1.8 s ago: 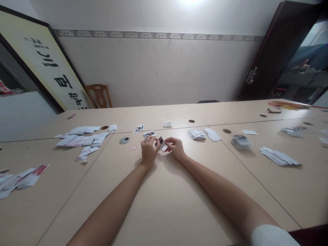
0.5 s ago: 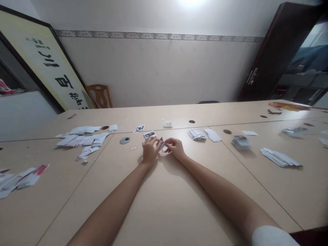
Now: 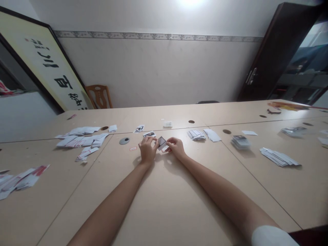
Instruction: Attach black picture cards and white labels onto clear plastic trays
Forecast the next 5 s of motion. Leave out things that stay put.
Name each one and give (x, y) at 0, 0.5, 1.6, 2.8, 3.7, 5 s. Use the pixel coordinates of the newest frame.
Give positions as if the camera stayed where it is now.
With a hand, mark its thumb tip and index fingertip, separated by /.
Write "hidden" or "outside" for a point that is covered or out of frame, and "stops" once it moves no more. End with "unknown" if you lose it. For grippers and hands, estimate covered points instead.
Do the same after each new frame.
black picture sticker: (161, 141) (159, 140) (153, 137) (150, 139) hidden (176, 121)
white sticker backing paper: (162, 142) (163, 140) (165, 139) (197, 130) hidden hidden
clear plastic tray: (165, 148) (165, 148) (165, 148) (165, 148) (164, 147) (166, 133)
left hand: (157, 141)/(157, 141) (154, 139)/(155, 140) (148, 138)/(148, 139) (148, 137)/(148, 139) (164, 144)/(166, 144) (167, 143)/(162, 130)
right hand: (166, 143)/(167, 143) (168, 143)/(168, 143) (172, 141)/(172, 142) (196, 135)/(197, 134) (164, 136)/(163, 141) (170, 134)/(177, 124)

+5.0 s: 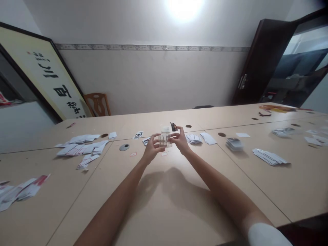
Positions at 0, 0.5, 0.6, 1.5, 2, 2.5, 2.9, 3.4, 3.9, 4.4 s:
black picture sticker: (174, 127) (171, 103) (169, 105) (174, 103) (171, 100) (167, 104) (169, 107) (172, 106) (169, 102) (194, 105)
clear plastic tray: (165, 139) (160, 126) (161, 127) (160, 127) (171, 139) (169, 137) (163, 128) (165, 124) (167, 130) (167, 130)
left hand: (166, 147)/(161, 135) (160, 121)/(158, 116) (165, 124)/(162, 116) (160, 126)/(162, 123) (146, 122)/(151, 121) (160, 126)/(161, 120) (173, 133)/(169, 122) (166, 128)/(166, 120) (164, 130)/(159, 111) (168, 131)/(162, 119)
right hand: (168, 139)/(174, 129) (168, 117)/(171, 105) (167, 119)/(168, 107) (166, 120)/(173, 107) (184, 134)/(170, 106) (178, 129)/(167, 110) (170, 119)/(171, 111) (169, 118)/(172, 110) (175, 120)/(171, 108) (197, 103)/(198, 105)

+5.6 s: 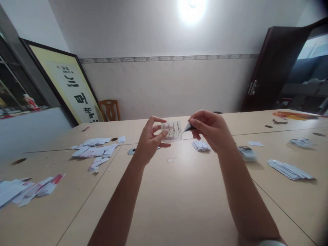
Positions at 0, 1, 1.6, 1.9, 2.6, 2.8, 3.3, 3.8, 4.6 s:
black picture sticker: (189, 127) (184, 133) (183, 134) (183, 134) (183, 134) (182, 134) (182, 134) stops
clear plastic tray: (172, 131) (182, 142) (182, 143) (181, 143) (181, 143) (181, 143) (180, 142) (180, 142) (178, 138)
left hand: (172, 130)/(165, 124) (177, 132)/(175, 130) (175, 131)/(174, 130) (175, 130)/(173, 130) (175, 130)/(173, 130) (174, 129)/(172, 130) (171, 127)/(172, 131) (178, 132)/(172, 129) (176, 131)/(169, 132)
right hand: (189, 120)/(190, 122) (184, 129)/(189, 132) (183, 129)/(188, 132) (183, 129)/(188, 132) (183, 128)/(188, 132) (182, 128)/(187, 132) (183, 128)/(187, 132) (182, 128)/(187, 133) (189, 122)/(185, 133)

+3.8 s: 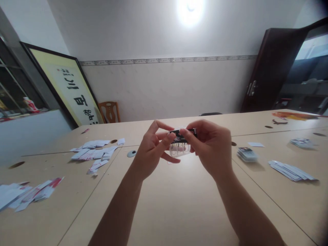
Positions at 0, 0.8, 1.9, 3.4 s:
black picture sticker: (181, 136) (180, 134) (173, 129) (167, 125)
clear plastic tray: (179, 145) (177, 140) (172, 137) (167, 132)
left hand: (176, 134)/(171, 132) (175, 133)/(168, 134) (165, 128)/(160, 129) (163, 123)/(157, 125)
right hand: (181, 130)/(186, 135) (188, 124)/(184, 135) (183, 125)/(187, 132) (171, 128)/(171, 122)

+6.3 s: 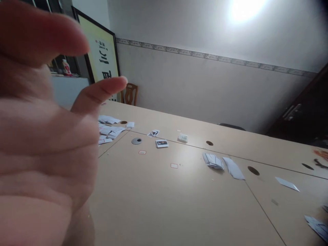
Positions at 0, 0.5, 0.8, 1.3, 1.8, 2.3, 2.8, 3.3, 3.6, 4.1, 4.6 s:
clear plastic tray: (183, 137) (183, 137) (183, 137) (182, 136) (182, 137) (182, 138) (180, 138) (179, 153) (174, 167) (178, 171) (178, 171)
black picture sticker with backing: (162, 143) (162, 143) (162, 143) (163, 143) (163, 142) (165, 143) (163, 142) (164, 142) (171, 150) (175, 154) (179, 151)

